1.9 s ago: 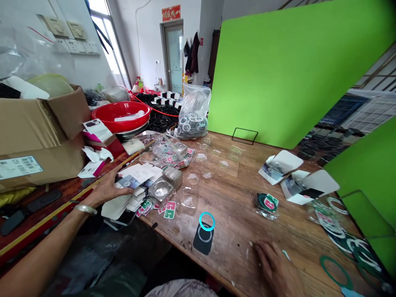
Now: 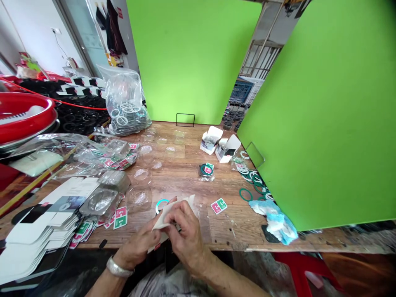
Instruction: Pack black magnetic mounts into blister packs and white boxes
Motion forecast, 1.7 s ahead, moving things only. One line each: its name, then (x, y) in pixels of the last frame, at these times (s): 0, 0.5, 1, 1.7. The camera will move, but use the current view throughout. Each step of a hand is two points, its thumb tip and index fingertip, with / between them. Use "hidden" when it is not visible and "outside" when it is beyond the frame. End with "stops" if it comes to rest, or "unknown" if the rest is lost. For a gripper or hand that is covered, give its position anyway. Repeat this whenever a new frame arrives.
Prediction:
white and black folding carton: (167, 218) (164, 217) (187, 199) (175, 227)
left hand: (162, 232)/(175, 223) (168, 225)/(162, 202) (178, 215)/(166, 191) (184, 234)/(174, 208)
right hand: (170, 221)/(164, 226) (190, 210)/(188, 206) (187, 208)/(187, 194) (189, 219)/(189, 198)

